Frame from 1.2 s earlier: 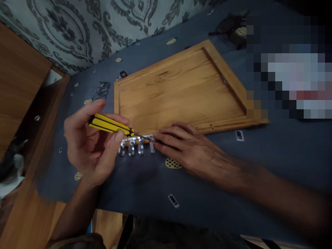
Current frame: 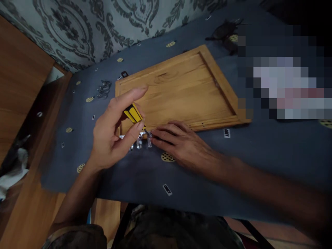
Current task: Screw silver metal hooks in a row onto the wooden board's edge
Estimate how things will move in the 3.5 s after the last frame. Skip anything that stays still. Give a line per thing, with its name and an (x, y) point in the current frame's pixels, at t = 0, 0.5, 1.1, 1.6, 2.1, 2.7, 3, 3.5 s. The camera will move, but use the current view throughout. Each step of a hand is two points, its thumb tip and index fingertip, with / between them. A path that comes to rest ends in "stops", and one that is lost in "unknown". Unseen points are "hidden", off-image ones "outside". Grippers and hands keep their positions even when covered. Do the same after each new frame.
yellow and black screwdriver: (135, 116) (130, 125) (132, 127) (131, 126) (130, 126) (127, 124) stops
left hand: (145, 125)/(149, 91) (145, 126)/(141, 100) (144, 129)/(134, 106) (140, 132)/(137, 107) (141, 131)/(132, 106) (137, 127)/(129, 106) (136, 129)/(131, 103) (137, 128)/(132, 102)

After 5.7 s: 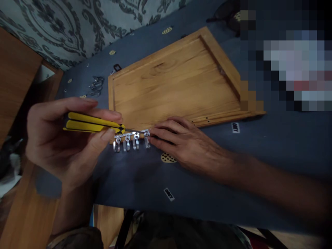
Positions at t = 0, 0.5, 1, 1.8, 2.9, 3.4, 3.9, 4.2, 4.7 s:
yellow and black screwdriver: (101, 125) (115, 127) (115, 127) (116, 126) (97, 121) (112, 125) (115, 127) (115, 126) (115, 125)
left hand: (115, 125)/(89, 100) (127, 130)/(112, 110) unknown

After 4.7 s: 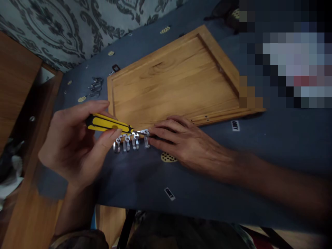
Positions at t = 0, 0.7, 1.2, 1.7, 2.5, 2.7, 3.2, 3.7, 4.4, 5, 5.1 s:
left hand: (118, 128)/(97, 99) (125, 128)/(101, 103) (125, 132)/(114, 105) unknown

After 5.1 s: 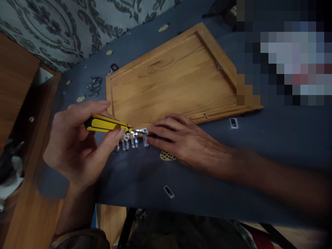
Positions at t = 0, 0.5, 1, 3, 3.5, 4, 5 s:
yellow and black screwdriver: (113, 126) (112, 126) (106, 123) (113, 133) (95, 123) (111, 126) (113, 125)
left hand: (121, 128)/(100, 101) (121, 130)/(103, 103) (113, 123)/(86, 100) (123, 132)/(108, 110) (106, 121)/(79, 99) (126, 126)/(107, 109) (126, 129)/(105, 103)

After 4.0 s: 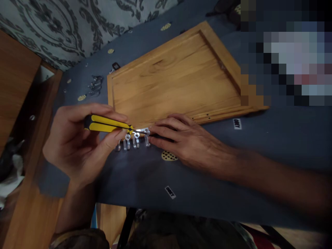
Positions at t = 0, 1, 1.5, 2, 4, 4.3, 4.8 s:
yellow and black screwdriver: (113, 125) (116, 124) (105, 122) (93, 119) hidden (107, 122) (111, 125)

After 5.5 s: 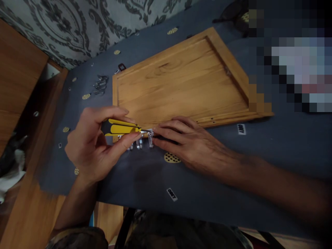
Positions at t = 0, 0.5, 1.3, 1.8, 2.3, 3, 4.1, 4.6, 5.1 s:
yellow and black screwdriver: (125, 129) (123, 121) (88, 113) (85, 112) (109, 120) (109, 106) (125, 108) stops
left hand: (140, 132)/(127, 109) (136, 125)/(132, 110) (106, 111)/(96, 99) (109, 108)/(102, 99) (127, 118)/(121, 109) (109, 97)/(104, 94) (100, 92)/(95, 88) (98, 95)/(94, 93) (98, 96)/(94, 93)
right hand: (167, 142)/(151, 142) (167, 143)/(150, 143) (171, 142)/(151, 143) (171, 139)/(154, 135) (170, 141)/(152, 139) (170, 141)/(151, 140) (173, 137)/(148, 137) stops

